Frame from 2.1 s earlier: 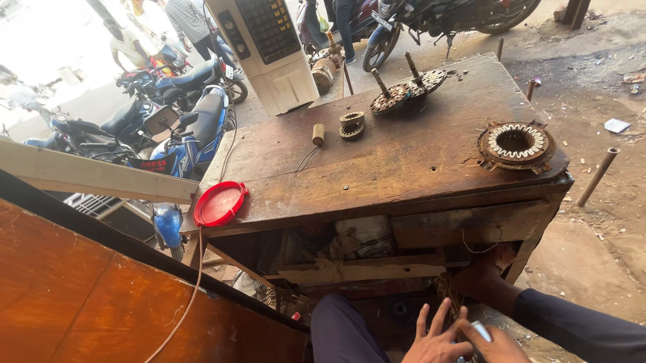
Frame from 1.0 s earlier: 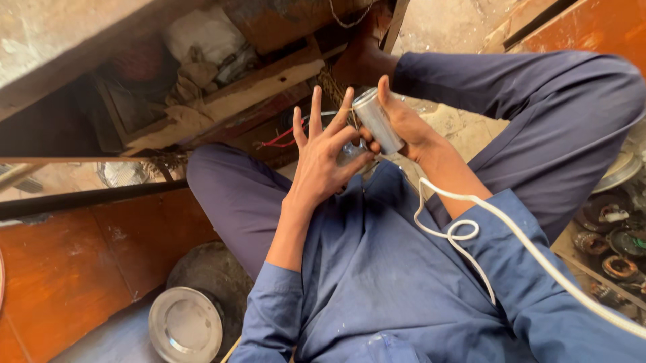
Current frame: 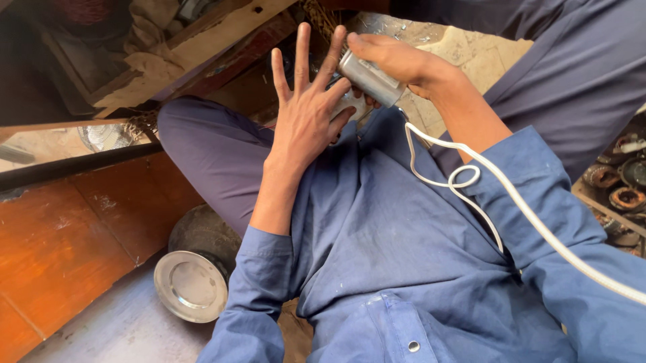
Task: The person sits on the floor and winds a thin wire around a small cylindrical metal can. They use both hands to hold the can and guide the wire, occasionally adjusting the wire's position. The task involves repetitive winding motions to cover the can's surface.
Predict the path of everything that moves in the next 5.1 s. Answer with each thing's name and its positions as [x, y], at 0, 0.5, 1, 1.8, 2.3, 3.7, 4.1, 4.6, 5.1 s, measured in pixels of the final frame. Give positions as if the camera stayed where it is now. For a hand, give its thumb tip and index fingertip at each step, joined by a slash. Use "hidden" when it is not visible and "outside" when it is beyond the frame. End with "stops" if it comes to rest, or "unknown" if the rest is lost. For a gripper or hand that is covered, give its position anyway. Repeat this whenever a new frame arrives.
silver cylindrical capacitor can with leads: [370, 78] [361, 73] [361, 80] [364, 99] [348, 90] [361, 95] [365, 97] [372, 101] [380, 74]
thin yellowish wire loop: hidden hidden hidden [338, 71] [337, 64] hidden hidden [340, 107] [340, 77]
left hand: [354, 111]/[347, 91] [349, 123]/[348, 101] [353, 118]/[345, 108] [351, 127]/[340, 115] [339, 109]/[330, 102] [354, 130]/[348, 109] [354, 128]/[338, 114] [347, 125]/[334, 118] [345, 104]/[332, 97]
right hand: [351, 37]/[345, 66] [339, 90]/[361, 85] [352, 97]/[355, 103] [344, 74]/[347, 79] [343, 70]/[350, 75] [347, 81]/[346, 78] unknown

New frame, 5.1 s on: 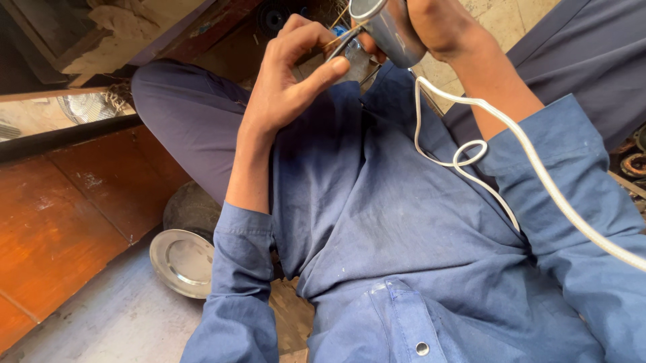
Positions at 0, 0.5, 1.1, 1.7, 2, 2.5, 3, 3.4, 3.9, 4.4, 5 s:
silver cylindrical capacitor can with leads: [390, 28] [372, 25] [368, 27] [370, 18] [369, 18] [362, 26] [360, 29] [344, 66] [346, 59] [361, 60] [353, 72]
thin yellowish wire loop: [340, 32] [320, 23] [341, 39] [318, 7] outside [317, 4] [306, 21] [296, 34] [310, 40] [312, 40] [296, 44]
left hand: [347, 67]/[331, 58] [294, 43]/[287, 71] [347, 96]/[301, 95] [255, 39]/[294, 68] [225, 42]/outside [224, 26]/outside [199, 27]/[300, 5] [231, 28]/[314, 33] [288, 57]/[323, 31] [270, 61]/[325, 32] [248, 42]/[304, 13]
right hand: outside/[370, 34] outside/[352, 26] outside/[342, 20] outside outside outside/[341, 17] [359, 66]/[356, 36] [350, 82]/[319, 53] [341, 90]/[334, 54] [353, 92]/[302, 52] [350, 96]/[315, 74]

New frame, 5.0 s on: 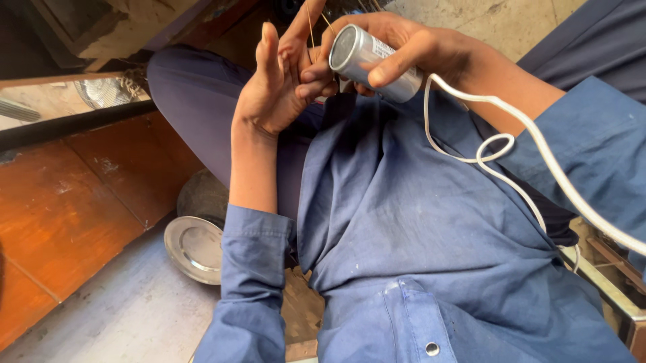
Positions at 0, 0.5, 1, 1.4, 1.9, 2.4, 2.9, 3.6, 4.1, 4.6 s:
silver cylindrical capacitor can with leads: [374, 64] [384, 35] [365, 63] [372, 55] [376, 65] [370, 55] [359, 11] [366, 11] [375, 53] [372, 54]
thin yellowish wire loop: [312, 30] [298, 14] [293, 23] [289, 31] [307, 41] [315, 36] hidden hidden [322, 40] [300, 32]
left hand: [259, 28]/outside [259, 30]/outside [260, 28]/outside [192, 41]/outside [222, 16]/[348, 20] [268, 44]/[348, 12] [373, 71]/[367, 15] [243, 19]/outside [289, 35]/[353, 24] [246, 15]/[329, 10]
right hand: [371, 91]/[332, 64] [366, 55]/[350, 29] [368, 83]/[361, 45] [372, 92]/[318, 25] [387, 102]/[327, 57] [363, 87]/[361, 44] [357, 45]/[363, 16] [359, 47]/[356, 20] [370, 85]/[348, 65] [368, 91]/[329, 49]

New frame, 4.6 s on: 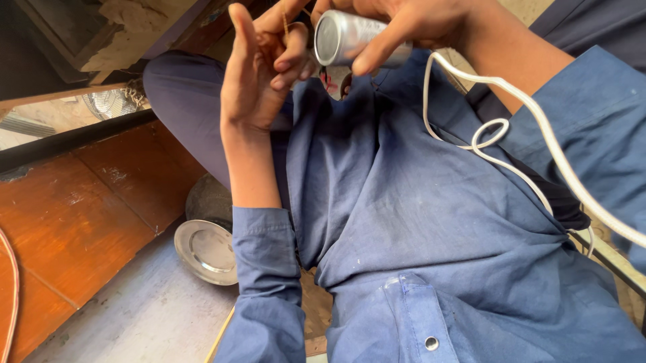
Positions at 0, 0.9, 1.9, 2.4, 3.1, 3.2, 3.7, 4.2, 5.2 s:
silver cylindrical capacitor can with leads: [360, 40] outside outside outside outside outside outside outside outside
thin yellowish wire loop: [286, 24] [328, 8] outside outside outside outside outside [326, 4] outside
left hand: [230, 11]/outside [338, 56]/[349, 25] [395, 67]/[363, 41] [380, 57]/[340, 50] [372, 51]/[338, 48] [351, 38]/[327, 41] [365, 49]/[327, 63] [366, 48]/[332, 64] [207, 33]/[290, 16]
right hand: [359, 78]/[318, 39] [343, 20]/[362, 0] [348, 3]/outside [347, 6]/outside outside outside [331, 12]/outside [326, 7]/outside outside

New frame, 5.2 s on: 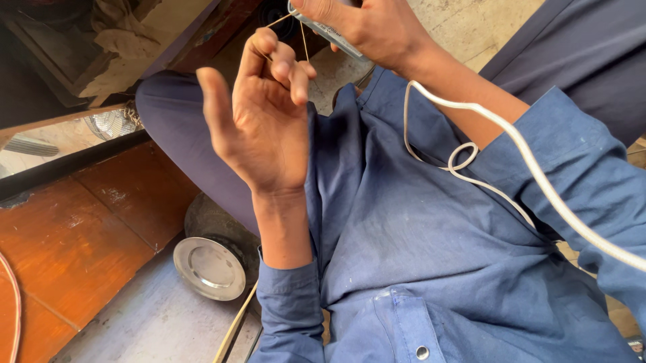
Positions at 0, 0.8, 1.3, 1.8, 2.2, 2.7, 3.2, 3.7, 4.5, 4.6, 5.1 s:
silver cylindrical capacitor can with leads: [331, 28] [328, 21] [329, 39] [330, 77] [390, 158] [387, 246] [389, 251] [397, 249] [395, 243] [395, 242] [394, 232]
thin yellowish wire loop: [288, 22] [299, 36] [309, 78] [278, 76] [308, 152] [349, 254] [355, 260] [355, 254] [339, 233] [340, 232] [343, 209]
left hand: [199, 76]/[276, 55] [184, 58]/[280, 20] [169, 70]/[285, 31] [330, 94]/[307, 59] [373, 189]/[353, 157] [371, 278]/[372, 268] [360, 283]/[370, 271] [344, 308]/[370, 270] [290, 323]/[372, 238] [288, 320]/[371, 233] [275, 269]/[371, 206]
right hand: [302, 0]/[304, 13] [309, 20]/[306, 22] [329, 81]/[323, 40] unknown

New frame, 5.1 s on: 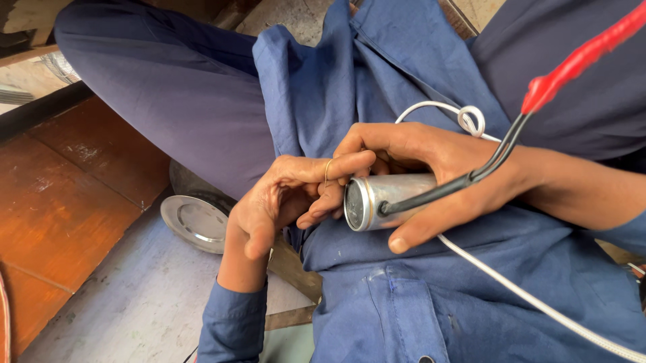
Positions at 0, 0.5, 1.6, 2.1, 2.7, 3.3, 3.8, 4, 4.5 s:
silver cylindrical capacitor can with leads: [392, 200] [384, 191] [382, 172] [380, 174] [383, 182] [383, 171] [389, 192] [392, 184] [389, 159]
thin yellowish wire loop: [328, 170] [341, 162] [341, 154] [341, 157] [345, 176] [322, 152] [342, 169] [348, 155] [347, 139]
left hand: [241, 252]/[366, 162] [301, 237]/[373, 151] [356, 187]/[363, 132] [350, 186]/[362, 135] [359, 207]/[371, 156] [351, 189]/[354, 151] [336, 219]/[314, 202] [345, 210]/[314, 196] [374, 185]/[333, 189]
right hand: [397, 249]/[343, 188] [381, 236]/[341, 171] [367, 213]/[345, 157] [363, 210]/[344, 155] [369, 223]/[343, 172] [376, 219]/[339, 156] [411, 241]/[367, 176] [420, 233]/[374, 163] [398, 181]/[367, 123]

